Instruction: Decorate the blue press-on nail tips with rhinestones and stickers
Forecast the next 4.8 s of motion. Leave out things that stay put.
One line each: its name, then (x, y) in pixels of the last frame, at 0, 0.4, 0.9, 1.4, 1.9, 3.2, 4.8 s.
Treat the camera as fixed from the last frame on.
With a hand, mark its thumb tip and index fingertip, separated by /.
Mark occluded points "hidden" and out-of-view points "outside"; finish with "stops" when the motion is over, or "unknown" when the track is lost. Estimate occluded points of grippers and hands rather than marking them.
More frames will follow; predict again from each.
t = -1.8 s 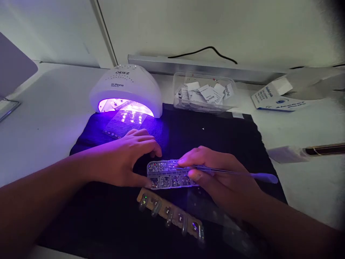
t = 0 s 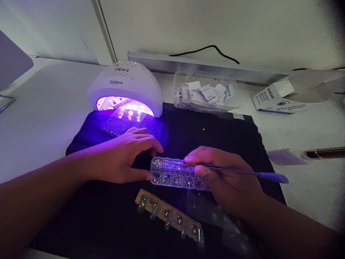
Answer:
purple tweezers: (229, 170) (245, 187) (248, 253) outside outside outside hidden
wooden holder with blue nail tips: (169, 215) (169, 215) (169, 215) (172, 219) (171, 219) (170, 218) (175, 229)
left hand: (153, 177)/(160, 156) (156, 173)/(160, 153) (123, 214)/(126, 203) (136, 218)/(141, 216) (135, 213)/(139, 216) (136, 212)/(138, 217) (138, 220)/(152, 188)
right hand: (191, 164)/(184, 165) (204, 180)/(193, 179) (197, 243)/(184, 241) outside/(172, 249) outside/(171, 245) outside/(174, 241) unknown

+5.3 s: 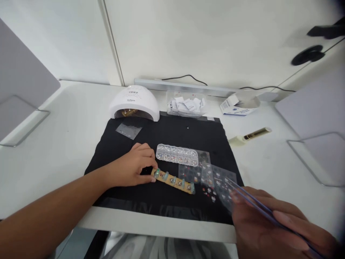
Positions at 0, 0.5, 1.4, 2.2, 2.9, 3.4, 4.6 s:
purple tweezers: hidden (235, 228) (176, 172) (177, 174) (191, 170) hidden (191, 186)
wooden holder with blue nail tips: (173, 181) (154, 135) (157, 139) (157, 139) (157, 139) (170, 179) (166, 173)
small red rhinestone: hidden (147, 171) (148, 171) (149, 172) (154, 165) hidden (155, 177)
left hand: (155, 179)/(156, 173) (141, 141)/(137, 137) (147, 144)/(145, 140) (146, 144)/(145, 140) (144, 145)/(143, 140) (152, 176)/(152, 171) (146, 178)/(151, 180)

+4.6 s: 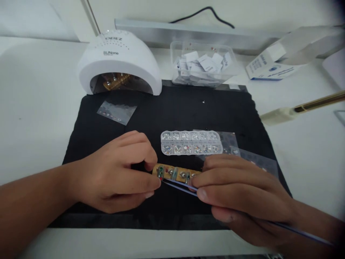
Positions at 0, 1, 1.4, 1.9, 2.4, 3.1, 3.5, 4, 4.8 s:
purple tweezers: (251, 217) (254, 217) (256, 216) (260, 221) (270, 187) (273, 120) stops
wooden holder with blue nail tips: (181, 176) (182, 176) (183, 175) (184, 176) (187, 176) stops
left hand: (148, 184)/(156, 188) (150, 181)/(159, 185) (152, 179)/(159, 183) (153, 177)/(160, 182) (153, 175)/(159, 180) (155, 176)/(160, 180) (154, 176)/(159, 180) (151, 179)/(162, 183) (151, 175)/(161, 180)
right hand: (215, 205)/(200, 197) (218, 206)/(201, 199) (222, 208)/(202, 199) (220, 212)/(200, 200) (253, 193)/(228, 183) (261, 110)/(247, 122) (258, 111)/(245, 125) (261, 110)/(245, 120) (263, 109)/(246, 117)

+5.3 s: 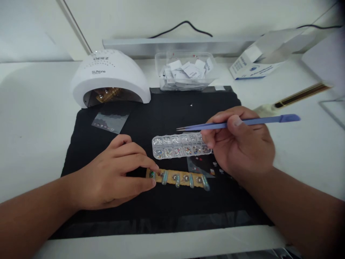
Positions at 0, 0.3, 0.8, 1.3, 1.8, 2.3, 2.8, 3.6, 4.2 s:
left hand: (146, 180)/(152, 184) (147, 179)/(153, 184) (146, 181)/(151, 186) (134, 172)/(143, 174) (140, 184)/(148, 187) (142, 181)/(148, 185) (148, 183)/(150, 186) (147, 180)/(153, 184) (134, 173)/(137, 165)

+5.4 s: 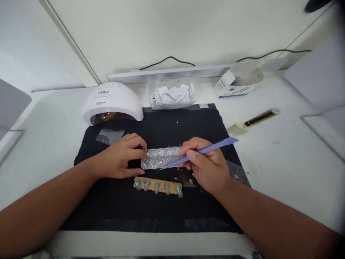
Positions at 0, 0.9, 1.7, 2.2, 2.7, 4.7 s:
purple tweezers: (201, 153) (187, 159) (195, 140) (196, 140) (199, 138) (173, 163)
clear rhinestone compartment box: (164, 158) (160, 158) (161, 155) (148, 153) (146, 152) (149, 156)
left hand: (143, 170)/(146, 162) (145, 168)/(146, 161) (145, 162)/(143, 156) (134, 161)/(144, 147) (140, 160)/(144, 146) unknown
right hand: (184, 149)/(180, 154) (170, 157)/(166, 166) (194, 130)/(188, 140) (189, 132)/(186, 141) (192, 131)/(187, 138) (163, 159)/(151, 155)

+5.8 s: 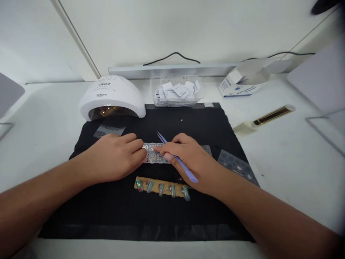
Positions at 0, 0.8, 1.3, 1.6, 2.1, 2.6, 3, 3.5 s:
purple tweezers: hidden (179, 155) (178, 152) (180, 151) (182, 151) (190, 156) (189, 155) (192, 151)
clear rhinestone compartment box: (154, 153) (155, 154) (156, 155) (157, 155) (167, 156) (171, 153) (173, 150) (150, 159)
left hand: (144, 156)/(136, 156) (157, 162)/(145, 153) (161, 155)/(146, 151) (161, 163)/(151, 148) (166, 158)/(152, 151) (169, 158)/(160, 153) (171, 155)/(160, 157) (170, 151)/(157, 149)

